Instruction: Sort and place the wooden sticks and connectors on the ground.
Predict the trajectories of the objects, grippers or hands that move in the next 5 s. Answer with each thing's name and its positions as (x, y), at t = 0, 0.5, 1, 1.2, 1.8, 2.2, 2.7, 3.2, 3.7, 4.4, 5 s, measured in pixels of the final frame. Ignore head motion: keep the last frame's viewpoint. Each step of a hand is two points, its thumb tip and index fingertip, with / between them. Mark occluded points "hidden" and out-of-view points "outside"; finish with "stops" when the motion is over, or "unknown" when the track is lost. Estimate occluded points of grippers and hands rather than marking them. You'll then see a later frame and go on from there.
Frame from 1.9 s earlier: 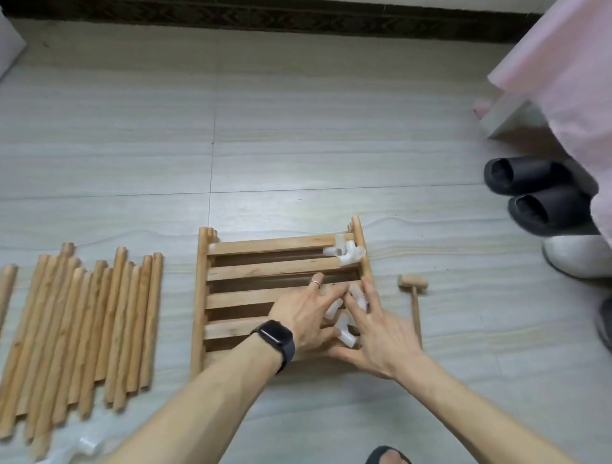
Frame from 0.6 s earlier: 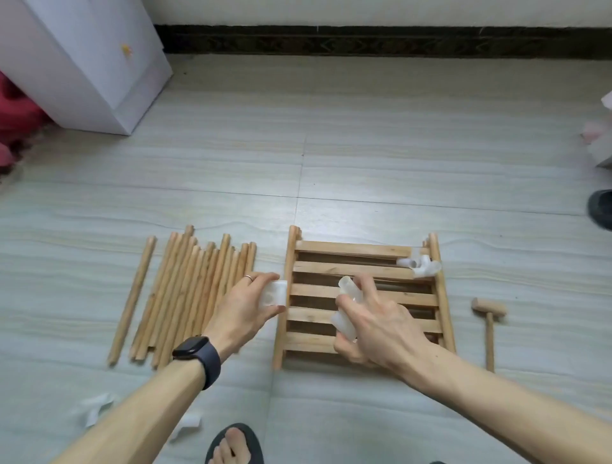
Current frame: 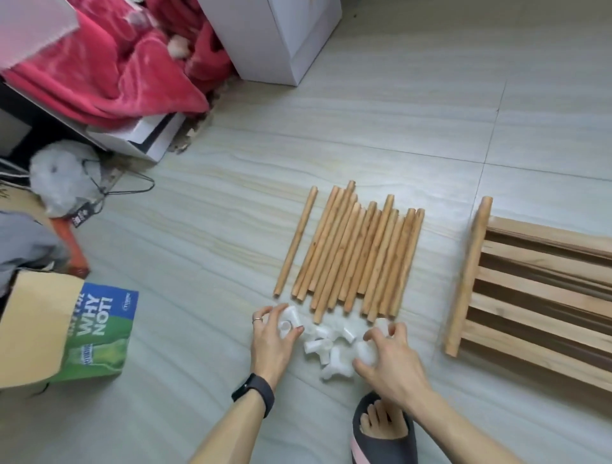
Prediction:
slatted wooden panel: (559, 292) (559, 292) (559, 292) (559, 292) (559, 292) (559, 292) (559, 292) (559, 292) (559, 292) (559, 292) (589, 304)
stack of slatted wooden panels: (557, 304) (557, 304) (557, 304) (557, 304) (557, 304) (557, 304) (557, 304) (557, 304) (557, 304) (557, 304) (584, 316)
handful of white plastic connectors: (370, 344) (334, 330) (323, 353) stops
white plastic connector: outside outside outside outside outside outside (535, 214) (276, 322) (278, 316) (274, 311) (274, 311)
white plastic connector: outside outside outside outside outside outside (606, 287) (364, 324) (328, 323) hidden hidden
left hand: (301, 326)/(289, 307) (305, 334)/(296, 307) (382, 283)/(384, 254) (502, 262)/(512, 231) outside outside (578, 208)/(546, 203) (271, 315)/(265, 318) (283, 313)/(285, 306) (432, 290)/(422, 268) (490, 285)/(488, 265)
right hand: (353, 356)/(364, 336) (333, 378)/(322, 331) (428, 330)/(405, 307) (563, 306)/(546, 285) outside outside outside/(611, 278) (370, 333)/(369, 309) (324, 347)/(319, 323) (496, 317)/(484, 296) outside

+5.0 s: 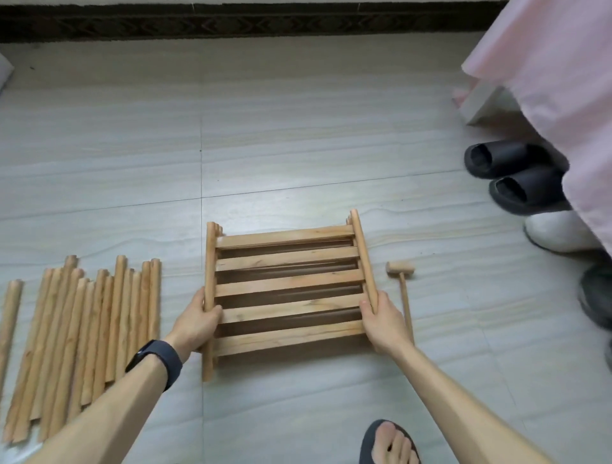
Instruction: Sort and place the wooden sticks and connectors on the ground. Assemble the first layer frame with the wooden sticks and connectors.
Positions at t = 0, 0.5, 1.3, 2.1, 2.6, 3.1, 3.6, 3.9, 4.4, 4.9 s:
slatted wooden panel: (290, 283) (378, 287) (434, 290) (253, 293) (260, 303) (243, 313) stops
stack of slatted wooden panels: (291, 294) (383, 298) (331, 335) stops
white plastic connector: hidden hidden hidden hidden hidden hidden (8, 463) outside (159, 324) (203, 293)
left hand: (218, 306)/(217, 288) (309, 286)/(307, 264) (340, 267)/(352, 255) (184, 325)/(168, 306) (192, 333)/(185, 307) (68, 379)/(56, 364) (23, 462)/(15, 444) (7, 427)/(2, 414) (168, 319)/(182, 316) (210, 298)/(207, 288)
right hand: (363, 298)/(370, 296) (447, 329)/(446, 336) (508, 364)/(499, 369) (332, 312)/(336, 305) (341, 319)/(344, 315) (248, 330)/(244, 313) (172, 384)/(162, 352) (173, 385)/(164, 352) (181, 310)/(173, 309) (222, 289)/(218, 292)

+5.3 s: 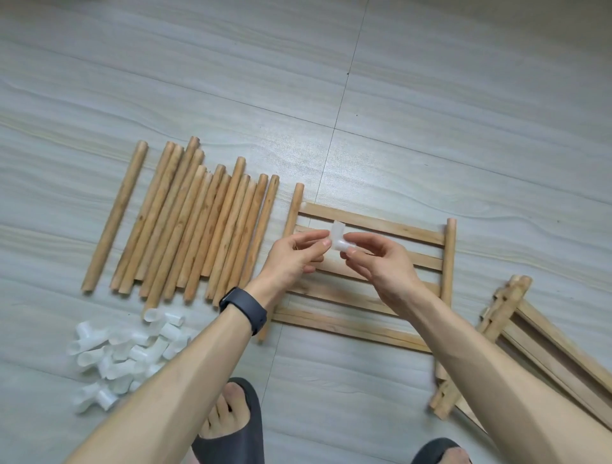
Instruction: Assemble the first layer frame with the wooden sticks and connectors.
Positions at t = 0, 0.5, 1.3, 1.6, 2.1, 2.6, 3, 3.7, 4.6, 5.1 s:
slatted wooden panel: (361, 275) (361, 275) (361, 275) (363, 271) (364, 270) (366, 275) (366, 275) (369, 285) (368, 289) (369, 297)
white plastic connector: (339, 238) (328, 227) (331, 213) (339, 181) (312, 172) (306, 178) (301, 182) (308, 185) (312, 188) (311, 190)
left hand: (331, 239)/(331, 231) (324, 235)/(327, 218) (332, 197)/(325, 194) (305, 201)/(296, 191) (303, 204)/(302, 190) (301, 208)/(298, 187) (302, 207)/(298, 191) (300, 228)/(293, 207) stops
right hand: (347, 251)/(345, 240) (333, 236)/(333, 232) (329, 214)/(335, 205) (344, 183)/(347, 178) (323, 172)/(319, 171) (316, 175)/(310, 174) (307, 186)/(307, 178) (303, 186)/(309, 183) (305, 199)/(308, 186) (332, 202)/(314, 186)

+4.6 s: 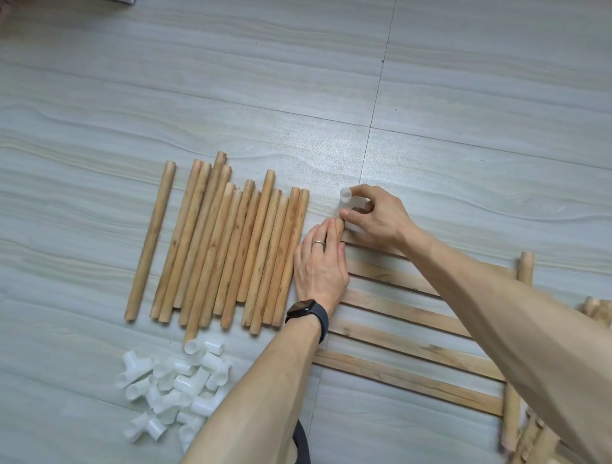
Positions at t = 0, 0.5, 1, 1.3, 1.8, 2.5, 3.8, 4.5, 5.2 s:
white plastic connector: (135, 367) (135, 367) (135, 367) (138, 360) (145, 346) (473, 256) (546, 248) (540, 210) (540, 210)
left hand: (338, 245)/(329, 222) (340, 246)/(331, 222) (239, 277)/(231, 250) (139, 327)/(114, 316) (146, 324)/(140, 315) (445, 234)/(437, 232) (454, 315)/(440, 256) (422, 258)/(425, 214) (153, 376)/(141, 373)
right hand: (342, 212)/(344, 196) (372, 213)/(351, 196) (311, 311)/(321, 264) (304, 320)/(313, 276) (301, 325)/(310, 277) (469, 253)/(464, 238) (531, 230)/(514, 232) (435, 302)/(444, 270) (308, 334)/(309, 288)

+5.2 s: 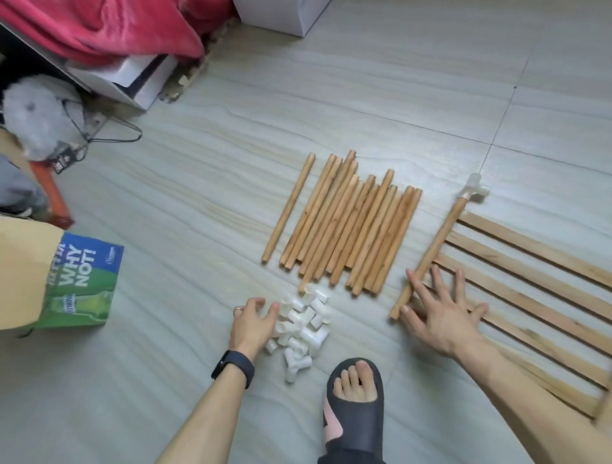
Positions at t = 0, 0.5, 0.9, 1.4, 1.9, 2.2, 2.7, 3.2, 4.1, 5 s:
white plastic connector: hidden (268, 318) (284, 314) (276, 294) (438, 303) (427, 322) (412, 324) (409, 322) (405, 326) (412, 333)
left hand: (276, 303)/(265, 302) (260, 300)/(262, 308) (288, 306)/(283, 296) (266, 292)/(265, 271) (421, 294)/(418, 283) (424, 317)/(427, 311) (400, 316)/(406, 315) (404, 315)/(400, 312) (399, 329)/(405, 314) (407, 325)/(413, 309)
right hand: (402, 305)/(409, 269) (420, 294)/(425, 260) (423, 291)/(428, 257) (423, 290)/(429, 258) (447, 307)/(433, 309) (436, 319)/(421, 330) (419, 326)/(409, 327) (420, 324)/(412, 324) (409, 338)/(413, 334) (411, 346)/(417, 329)

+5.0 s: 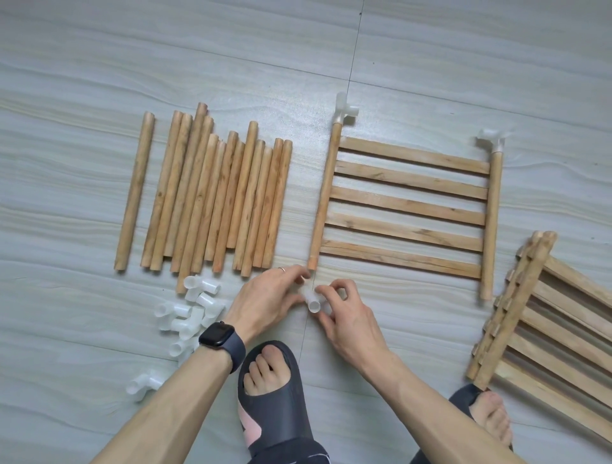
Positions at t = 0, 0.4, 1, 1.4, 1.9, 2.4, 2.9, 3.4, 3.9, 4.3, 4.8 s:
white plastic connector: (313, 297) (311, 285) (319, 278) (320, 282) (320, 279) (305, 250) (306, 263) stops
white plastic connector: (173, 310) (173, 310) (173, 310) (173, 310) (173, 310) (189, 306) (208, 300) (441, 267) (446, 302) (472, 304) (471, 301)
left hand: (305, 291)/(308, 273) (294, 254)/(295, 247) (324, 239)/(316, 235) (327, 246)/(319, 240) (326, 249)/(320, 242) (171, 285)/(154, 271) (204, 286)/(206, 302) (431, 256)/(419, 285) (450, 293)/(445, 284) (421, 271)/(431, 238) (398, 254)/(435, 237)
right hand: (315, 309)/(317, 290) (310, 299)/(318, 289) (318, 289)/(326, 280) (311, 288)/(343, 240) (308, 286)/(334, 246) (295, 257)/(318, 210) (363, 301)/(355, 256) (445, 287)/(451, 265) (453, 312)/(456, 300) (472, 311)/(481, 306) (472, 310)/(484, 303)

